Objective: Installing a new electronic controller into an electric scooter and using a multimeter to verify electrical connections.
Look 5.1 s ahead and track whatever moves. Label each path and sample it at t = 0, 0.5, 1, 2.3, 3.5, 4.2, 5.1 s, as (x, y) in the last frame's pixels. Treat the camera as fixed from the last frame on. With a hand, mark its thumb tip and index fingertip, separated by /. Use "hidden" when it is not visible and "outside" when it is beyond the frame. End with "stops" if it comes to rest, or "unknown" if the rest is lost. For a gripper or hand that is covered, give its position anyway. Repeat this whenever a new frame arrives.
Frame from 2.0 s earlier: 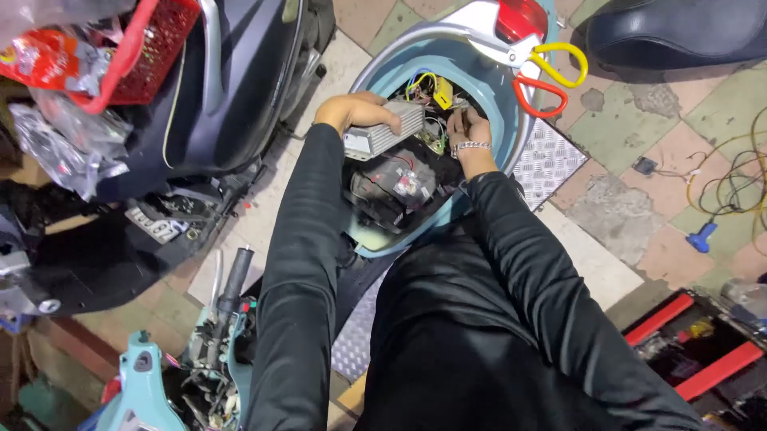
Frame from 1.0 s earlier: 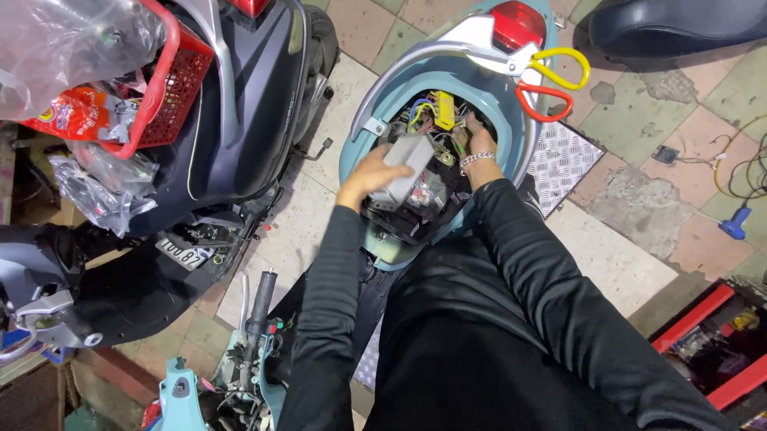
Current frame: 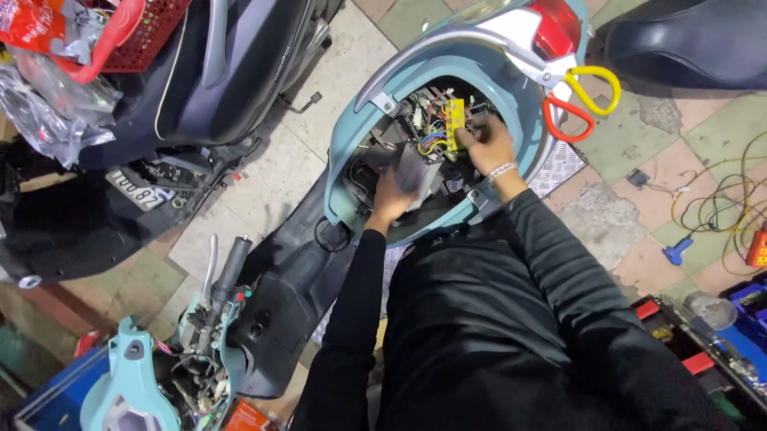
yellow terminal block with wires: (455, 123) (451, 143) (446, 148) (458, 156) (461, 142) (468, 149) (473, 151)
left hand: (421, 193)/(393, 166) (442, 118)/(443, 114) (437, 119)/(433, 116) (431, 114)/(430, 118) (417, 97)/(421, 99) (428, 105)/(431, 106) (426, 105)/(431, 109)
right hand: (451, 133)/(467, 126) (451, 117)/(448, 96) (447, 118)/(442, 101) (446, 123)/(453, 120) (440, 109)/(440, 111) (442, 119)/(447, 114) (448, 121)/(449, 119)

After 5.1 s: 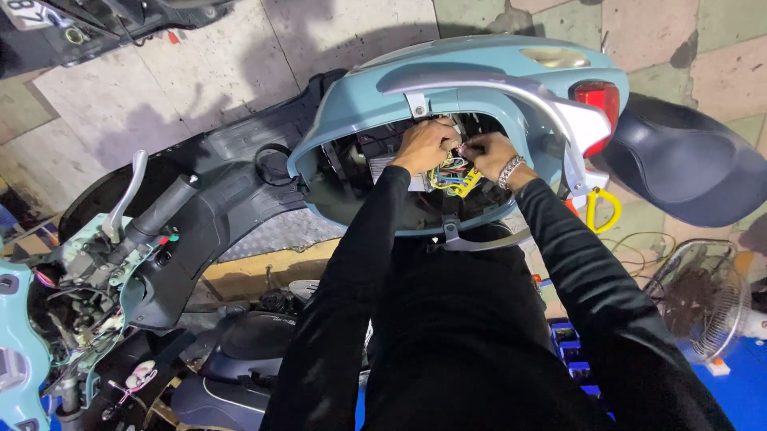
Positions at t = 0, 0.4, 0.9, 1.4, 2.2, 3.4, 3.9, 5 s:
left hand: (457, 137)/(457, 141) (457, 137)/(457, 142) (457, 140)/(456, 141) (458, 139)/(457, 139) (432, 144)/(430, 131) (472, 195)/(452, 187) (463, 193)/(452, 179) (471, 184)/(479, 162)
right hand: (462, 152)/(462, 147) (461, 152)/(459, 151) (461, 150)/(460, 147) (459, 147)/(460, 143) (481, 183)/(480, 155) (475, 172)/(471, 155) (469, 161)/(458, 149) (479, 215)/(489, 183)

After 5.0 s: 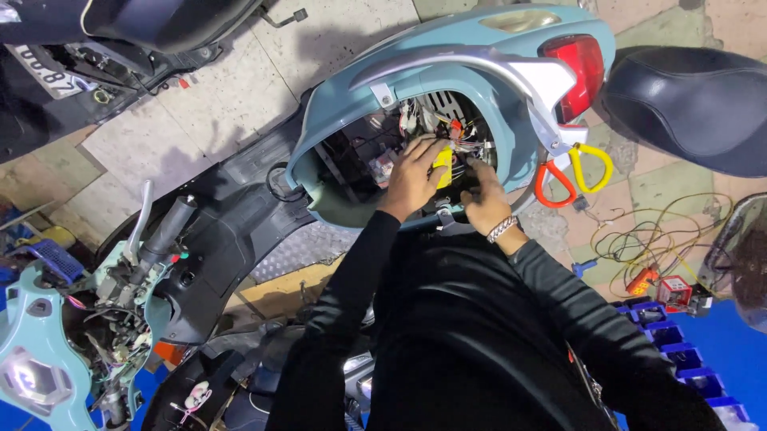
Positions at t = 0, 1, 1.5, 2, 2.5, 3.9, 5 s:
silver finned controller box: (339, 156) (339, 156) (339, 156) (339, 156) (382, 177) (385, 183) (389, 185)
left hand: (445, 163)/(447, 139) (439, 168)/(437, 148) (417, 161)/(418, 142) (413, 182)/(389, 142) (406, 198)/(388, 163) (399, 207)/(375, 172) (401, 209)/(372, 175)
right hand: (463, 193)/(469, 160) (469, 167)/(466, 124) (467, 141)/(456, 132) (458, 140)/(453, 133) (466, 139)/(455, 131) (468, 127)/(472, 123) (463, 115)/(467, 126)

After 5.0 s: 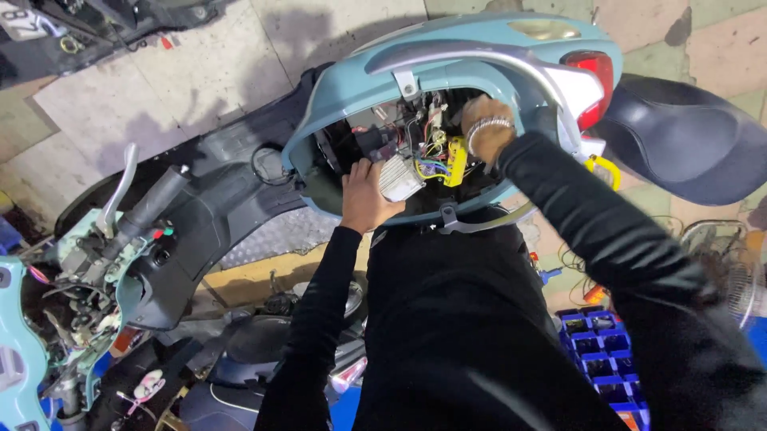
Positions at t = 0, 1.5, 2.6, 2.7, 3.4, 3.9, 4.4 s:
silver finned controller box: (400, 178) (401, 119) (384, 129) stops
yellow terminal block with wires: (455, 162) (462, 139) hidden hidden (449, 157) (439, 165) hidden
left hand: (407, 204)/(380, 167) (389, 146)/(395, 98) (473, 150)/(487, 136) (465, 138)/(469, 134) (474, 124)/(470, 116) (471, 149)/(463, 143) (475, 161)/(462, 153)
right hand: (476, 116)/(477, 128) (464, 157)/(469, 148) (454, 155)/(455, 148) (440, 158)/(441, 151) (474, 143)/(462, 137) (468, 139)/(462, 148) (468, 151)/(467, 148)

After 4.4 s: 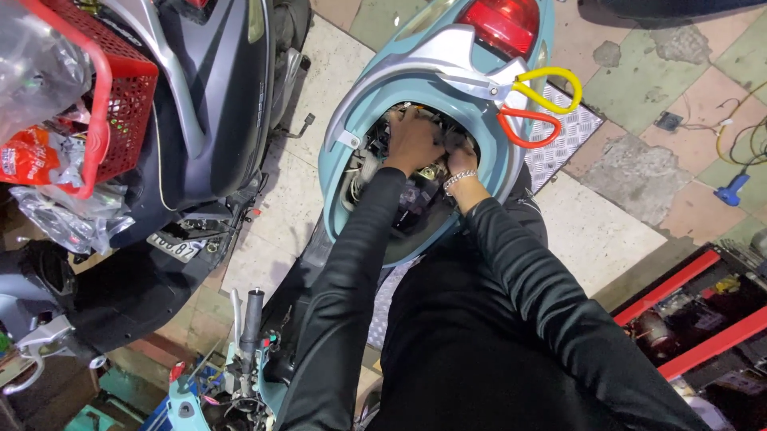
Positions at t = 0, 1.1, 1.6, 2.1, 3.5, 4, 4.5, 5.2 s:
yellow terminal block with wires: hidden (405, 116) (412, 113) (405, 110) (414, 131) stops
small dark electrical part: hidden hidden hidden hidden (541, 292) (617, 335) outside outside
left hand: (448, 145)/(433, 146) (442, 146)/(426, 151) (435, 137)/(430, 143) (424, 135)/(423, 143) (516, 273)/(514, 263) (617, 329)/(615, 317) outside outside
right hand: (446, 140)/(452, 137) (441, 158)/(448, 150) (470, 146)/(467, 138) (469, 149)/(472, 142) (532, 299)/(531, 286) (625, 349)/(619, 330) outside outside

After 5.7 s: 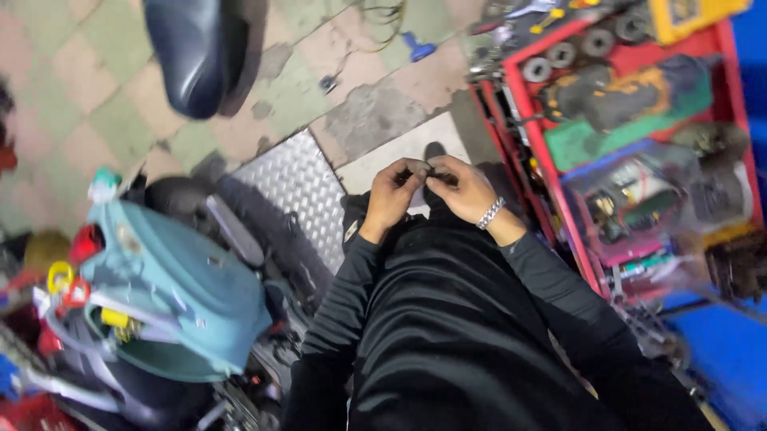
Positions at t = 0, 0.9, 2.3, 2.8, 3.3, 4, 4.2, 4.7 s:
small dark electrical part: (425, 171) (513, 183) hidden hidden hidden hidden hidden hidden
green multimeter with test leads: (648, 210) (647, 205) (611, 208) (449, 219) (128, 322) (33, 373) (6, 366) (58, 313)
left hand: (424, 172)/(426, 171) (527, 193)/(532, 188) (536, 252)/(527, 250) (356, 243)/(362, 212) (87, 335)/(90, 301) (12, 387)/(9, 368) outside (53, 382)/(62, 373)
right hand: (427, 181)/(428, 164) (609, 206)/(659, 222) (597, 213)/(600, 200) (442, 267)/(453, 207) (163, 333)/(144, 307) (46, 368)/(29, 346) (13, 360)/outside (51, 312)/(50, 298)

